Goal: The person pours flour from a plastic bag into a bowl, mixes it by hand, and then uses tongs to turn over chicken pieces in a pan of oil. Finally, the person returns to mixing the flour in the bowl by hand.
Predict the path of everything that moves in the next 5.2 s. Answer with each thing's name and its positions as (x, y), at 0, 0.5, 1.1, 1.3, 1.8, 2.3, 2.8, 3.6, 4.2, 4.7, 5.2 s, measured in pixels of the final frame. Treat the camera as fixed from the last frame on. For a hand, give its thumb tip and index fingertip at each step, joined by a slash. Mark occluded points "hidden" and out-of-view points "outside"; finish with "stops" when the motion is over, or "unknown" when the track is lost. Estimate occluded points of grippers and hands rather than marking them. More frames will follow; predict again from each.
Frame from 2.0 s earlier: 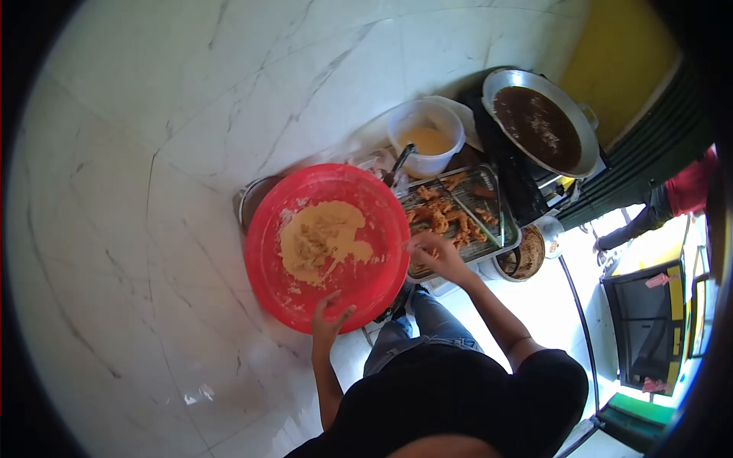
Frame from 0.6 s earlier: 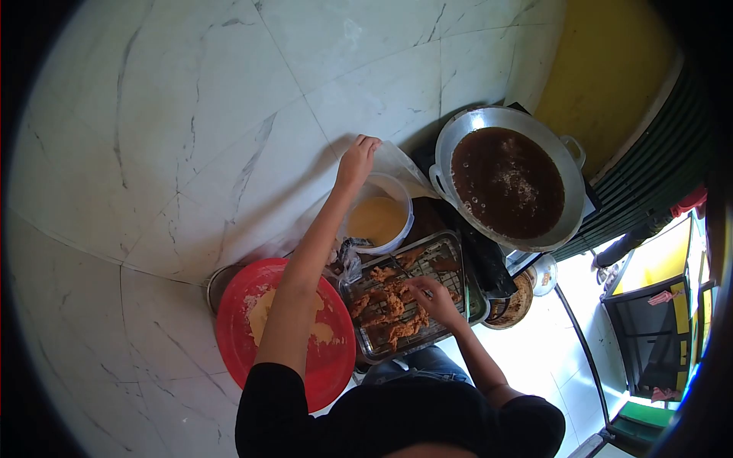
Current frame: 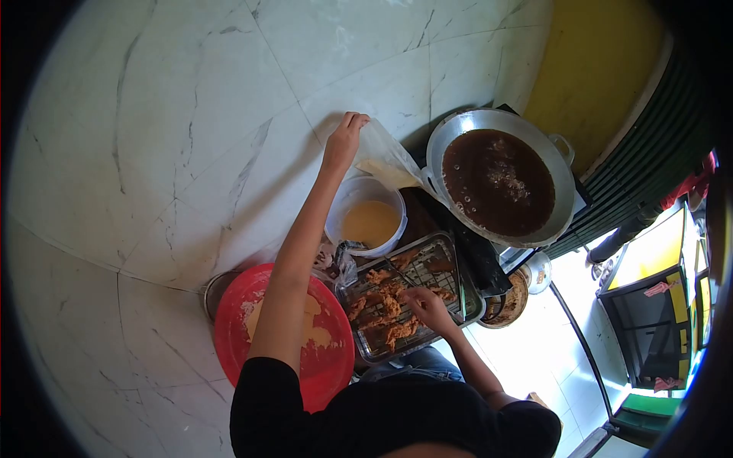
clear plastic bag of flour: (386, 157) (375, 146) (278, 233) (235, 317) (205, 428) (168, 420) (184, 370) (190, 377) (184, 356) (187, 369) (188, 347)
left hand: (360, 127)/(365, 119) (340, 112)/(347, 103) (221, 154)/(229, 144) (192, 231)/(196, 223) (175, 401)/(176, 376) (229, 384)/(231, 360) (210, 393)/(204, 385) (201, 405)/(199, 406) (194, 382)/(192, 383) (197, 397)/(195, 397) (198, 375)/(196, 376)
right hand: (409, 300)/(406, 293) (409, 302)/(405, 295) (390, 276)/(385, 270) (323, 282)/(318, 262) (197, 390)/(196, 375) (149, 384)/(154, 369) (190, 314)/(198, 311) (208, 329)/(217, 327) (205, 305)/(212, 303) (208, 323)/(217, 320) (214, 298)/(223, 296)

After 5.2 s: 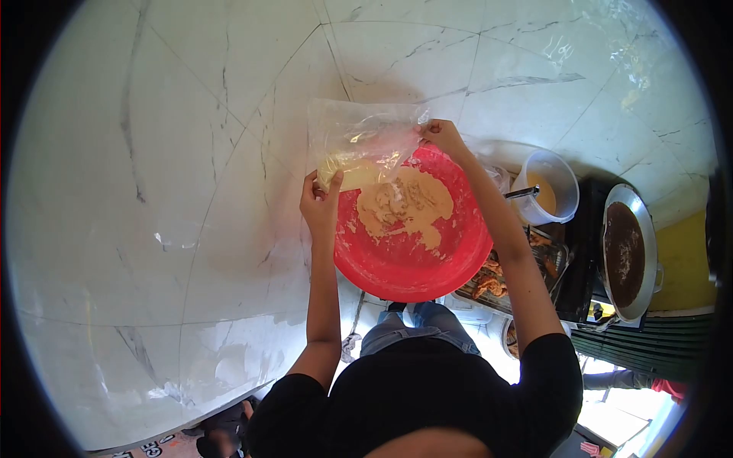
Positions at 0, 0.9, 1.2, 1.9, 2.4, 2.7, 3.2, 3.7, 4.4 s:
clear plastic bag of flour: (362, 141) (373, 123) (365, 135) (376, 154) (364, 157) (342, 163) (337, 150) (352, 130) (387, 128)
left hand: (341, 175)/(325, 174) (345, 148)/(332, 148) (339, 166)/(325, 165) (346, 186)/(334, 186) (334, 193)/(322, 191) (315, 198)/(304, 197) (315, 186)/(302, 185) (328, 165)/(313, 163) (357, 156)/(347, 157)
right hand: (416, 128)/(420, 134) (425, 118)/(430, 125) (421, 129)/(427, 136) (429, 146)/(429, 148) (416, 149)/(416, 151) (395, 151)/(398, 155) (390, 137)/(393, 140) (400, 118)/(405, 125) (436, 121)/(441, 128)

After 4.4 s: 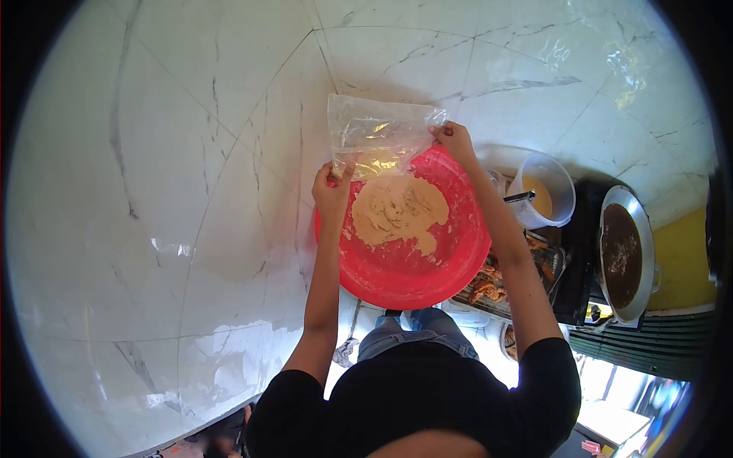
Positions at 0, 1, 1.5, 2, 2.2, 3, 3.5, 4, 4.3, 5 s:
clear plastic bag of flour: (380, 135) (391, 141) (392, 140) (394, 133) (404, 133) (413, 155) (395, 163) (397, 160) (393, 162) (387, 165)
left hand: (350, 165)/(341, 166) (362, 170)/(350, 169) (361, 169)/(350, 167) (362, 157)/(352, 161) (372, 157)/(362, 157) (383, 181)/(372, 180) (363, 189)/(352, 184) (363, 188)/(347, 177) (359, 191)/(348, 186) (350, 194)/(336, 190)
right hand: (431, 127)/(435, 134) (445, 140)/(452, 147) (445, 140)/(452, 146) (446, 134)/(448, 137) (456, 135)/(457, 138) (465, 157)/(467, 158) (447, 162)/(452, 167) (446, 162)/(450, 167) (444, 164)/(448, 169) (437, 164)/(439, 169)

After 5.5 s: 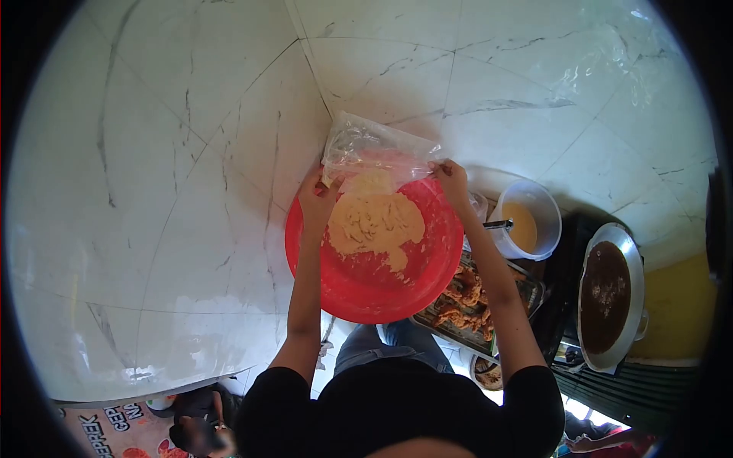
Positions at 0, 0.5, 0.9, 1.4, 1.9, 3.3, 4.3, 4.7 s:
clear plastic bag of flour: (377, 153) (361, 150) (323, 160) (320, 184) (329, 187) (414, 193) (607, 202) (611, 217)
left hand: (343, 178)/(330, 172) (325, 174)/(314, 170) (292, 188)/(282, 185) (284, 211)/(275, 204) (291, 212)/(283, 206) (348, 227)/(354, 224) (507, 198)/(501, 185) (504, 204)/(506, 188)
right hand: (434, 163)/(436, 169) (414, 160)/(417, 166) (379, 157)/(382, 160) (374, 182)/(379, 185) (385, 190)/(390, 193) (446, 150)/(449, 143) (631, 164)/(631, 167) (635, 175)/(636, 178)

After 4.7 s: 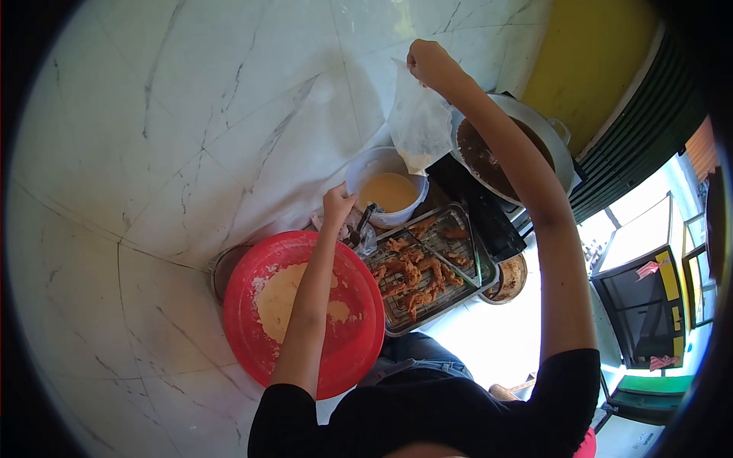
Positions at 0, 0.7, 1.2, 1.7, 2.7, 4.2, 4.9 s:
clear plastic bag of flour: (420, 120) (423, 131) (416, 156) (413, 166) stops
large red plastic bowl: (304, 314) (304, 314) (304, 314) (304, 314) (299, 320) (289, 328) (288, 327)
left hand: (355, 195)/(346, 182) (346, 200)/(336, 186) (349, 198)/(340, 186) (347, 199)/(333, 188) (282, 386)/(258, 379) (273, 375)/(256, 370) (272, 376)/(262, 369)
right hand: (412, 62)/(415, 63) (402, 81)/(397, 81) (399, 128)/(398, 128) (384, 138)/(386, 132) (357, 285)/(343, 263) (282, 312)/(281, 294) (285, 332)/(280, 322)

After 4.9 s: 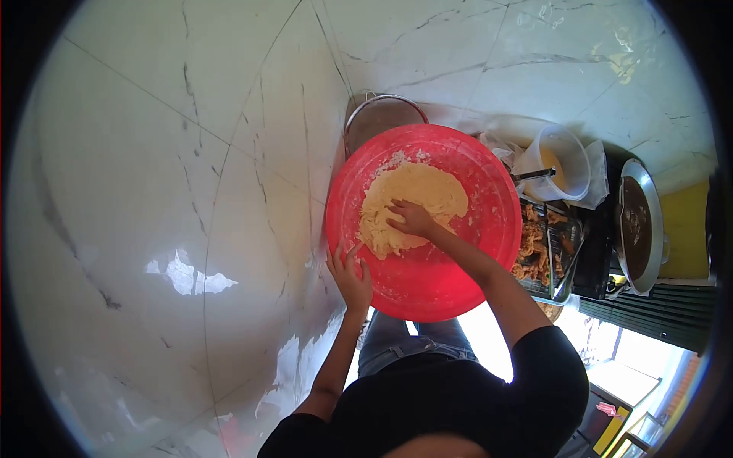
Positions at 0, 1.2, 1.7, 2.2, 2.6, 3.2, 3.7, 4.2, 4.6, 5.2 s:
left hand: (362, 261)/(359, 247) (404, 253)/(379, 221) (388, 248)/(385, 235) (380, 257)/(379, 245) stops
right hand: (391, 223)/(390, 209) (427, 231)/(431, 224) (414, 243)/(417, 226) (429, 258)/(430, 247) (430, 259)/(433, 247) (436, 218)/(444, 217) (410, 204)/(413, 185) (414, 200)/(410, 186) (418, 197)/(416, 182) (409, 202)/(405, 193)

